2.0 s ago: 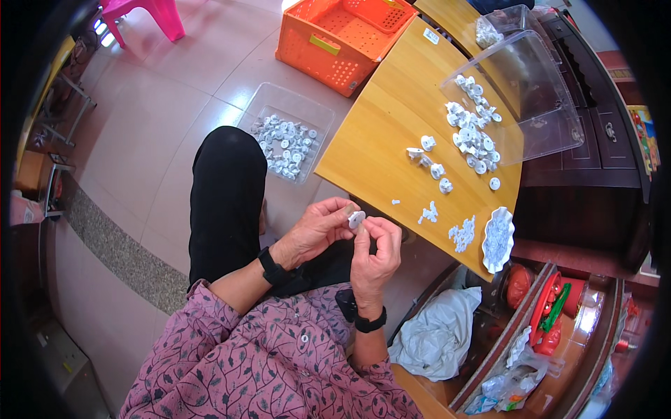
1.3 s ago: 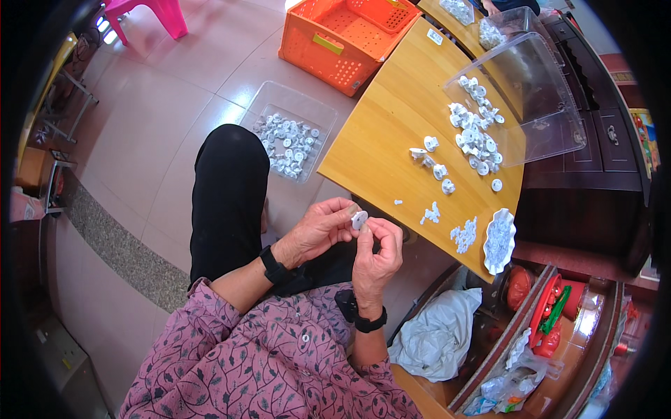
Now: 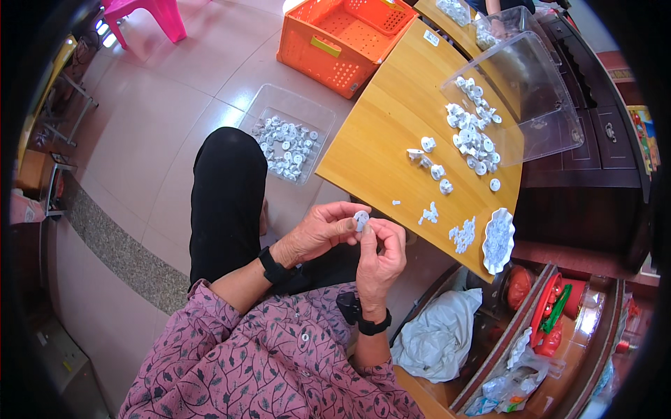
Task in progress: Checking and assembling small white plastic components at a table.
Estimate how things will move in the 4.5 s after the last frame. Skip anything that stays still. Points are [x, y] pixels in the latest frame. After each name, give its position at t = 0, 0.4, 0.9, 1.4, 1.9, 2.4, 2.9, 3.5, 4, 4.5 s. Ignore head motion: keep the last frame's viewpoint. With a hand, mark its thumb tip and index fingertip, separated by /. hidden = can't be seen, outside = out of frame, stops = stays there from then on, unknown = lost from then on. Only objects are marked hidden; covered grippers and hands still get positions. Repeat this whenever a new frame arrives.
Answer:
white round plastic component: [361, 220] [360, 221] [360, 220] [359, 219] [358, 219] [358, 220] [358, 219] [357, 219] [357, 220] [345, 212]
left hand: [352, 220]/[366, 210] [353, 224]/[365, 211] [350, 216]/[367, 211] [348, 214]/[365, 209] [354, 224]/[365, 212] [351, 216]/[365, 211] [352, 218]/[364, 211] [350, 217]/[363, 211] [350, 218]/[361, 212] [338, 209]/[351, 204]
right hand: [368, 227]/[369, 228] [365, 227]/[370, 229] [369, 228]/[370, 228] [365, 226]/[367, 227] [359, 226]/[364, 225] [365, 227]/[369, 221] [360, 226]/[365, 230] [360, 227]/[362, 229] [357, 225]/[359, 229] [351, 220]/[350, 224]

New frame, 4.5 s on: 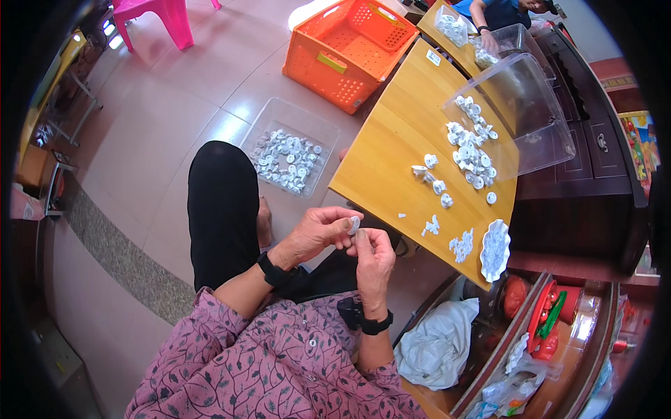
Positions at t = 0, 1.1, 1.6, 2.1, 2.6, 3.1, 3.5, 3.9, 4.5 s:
white round plastic component: [429, 177] [429, 177] [429, 176] [425, 182] [391, 210] [366, 233] stops
tiny white plastic pin: [402, 216] [402, 216] [402, 216] [402, 216] [402, 216] [402, 216] [401, 215] [397, 219] [391, 230]
left hand: [348, 221]/[359, 217] [301, 164]/[295, 162] [318, 185]/[322, 183] [352, 222]/[350, 225] [359, 224]/[368, 223] stops
right hand: [360, 231]/[358, 235] [388, 228]/[403, 216] [424, 194]/[432, 177] [423, 189]/[433, 179] [386, 218]/[400, 202] [371, 244]/[382, 221] [386, 230]/[400, 217] [389, 229]/[401, 218] [388, 234]/[390, 232]

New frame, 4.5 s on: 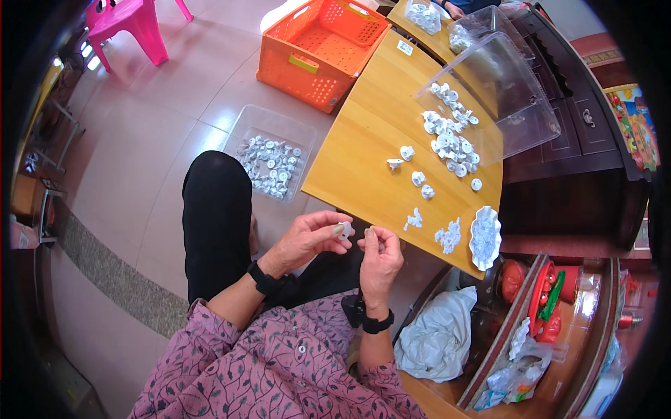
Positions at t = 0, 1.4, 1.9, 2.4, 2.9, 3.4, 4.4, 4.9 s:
left hand: [338, 227]/[350, 221] [340, 236]/[351, 220] [342, 242]/[352, 224] [341, 237]/[350, 222] [342, 241]/[351, 226] [340, 241]/[350, 226] [247, 183]/[264, 162] unknown
right hand: [369, 231]/[371, 229] [357, 238]/[361, 240] [354, 238]/[358, 239] [356, 239]/[359, 239] [352, 238]/[355, 240] [355, 237]/[356, 239] [337, 253]/[340, 253] [345, 262]/[347, 261]

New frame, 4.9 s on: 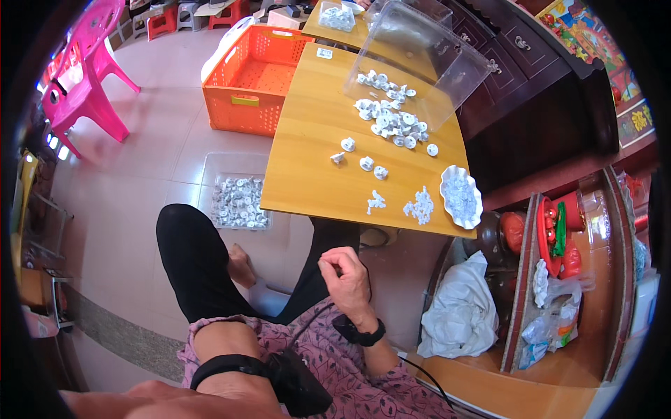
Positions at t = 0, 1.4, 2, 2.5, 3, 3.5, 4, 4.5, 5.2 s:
white round plastic component: [338, 158] [338, 158] [338, 158] [338, 158] [338, 158] [338, 158] [338, 158] [331, 165] [314, 188]
right hand: [322, 261]/[325, 260] [324, 270]/[328, 269] [327, 270]/[329, 268] [326, 268]/[329, 266] [350, 246]/[350, 242] [370, 217]/[373, 205] [361, 199]/[357, 179] [342, 176]/[343, 171] [321, 195]/[320, 185]

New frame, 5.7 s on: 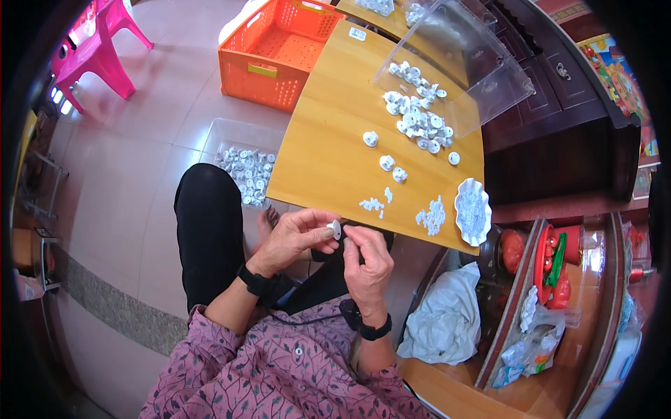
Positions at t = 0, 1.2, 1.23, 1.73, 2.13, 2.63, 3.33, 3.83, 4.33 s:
tiny white plastic pin: hidden [372, 230] [371, 230] [352, 236] [346, 233] hidden hidden hidden hidden
left hand: [328, 228]/[336, 219] [328, 230]/[338, 216] [328, 230]/[338, 216] [328, 232]/[338, 214] [330, 237]/[337, 214] [333, 242]/[340, 218] [335, 245]/[341, 221] stops
right hand: [353, 239]/[354, 229] [377, 232]/[376, 233] [375, 233]/[373, 233] [357, 239]/[358, 238] [348, 236]/[349, 236] [346, 234]/[348, 234] [345, 236]/[349, 235] [342, 239]/[347, 237] [341, 239]/[345, 240]

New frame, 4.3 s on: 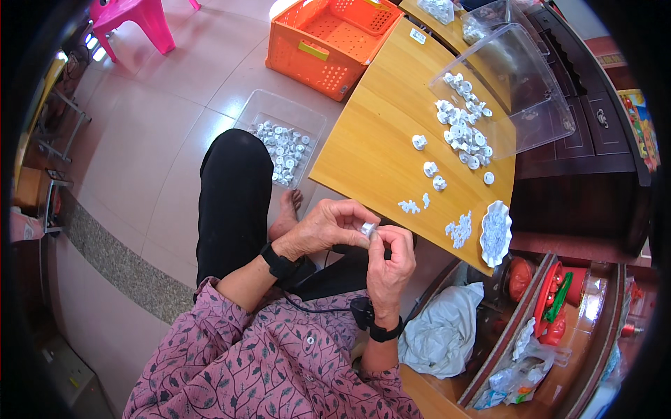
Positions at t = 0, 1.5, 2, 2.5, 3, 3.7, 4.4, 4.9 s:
white round plastic component: [439, 183] [439, 183] [436, 189] [397, 228] [372, 227] stops
left hand: [365, 243]/[375, 222] [291, 146]/[279, 135] [336, 189]/[341, 181] [372, 236]/[384, 214] [367, 235]/[377, 216] stops
right hand: [376, 235]/[380, 236] [418, 220]/[420, 214] [439, 195]/[443, 185] [405, 232]/[402, 222] [384, 230]/[380, 228] [416, 229]/[418, 219] [411, 228]/[410, 214] [407, 222]/[409, 211]

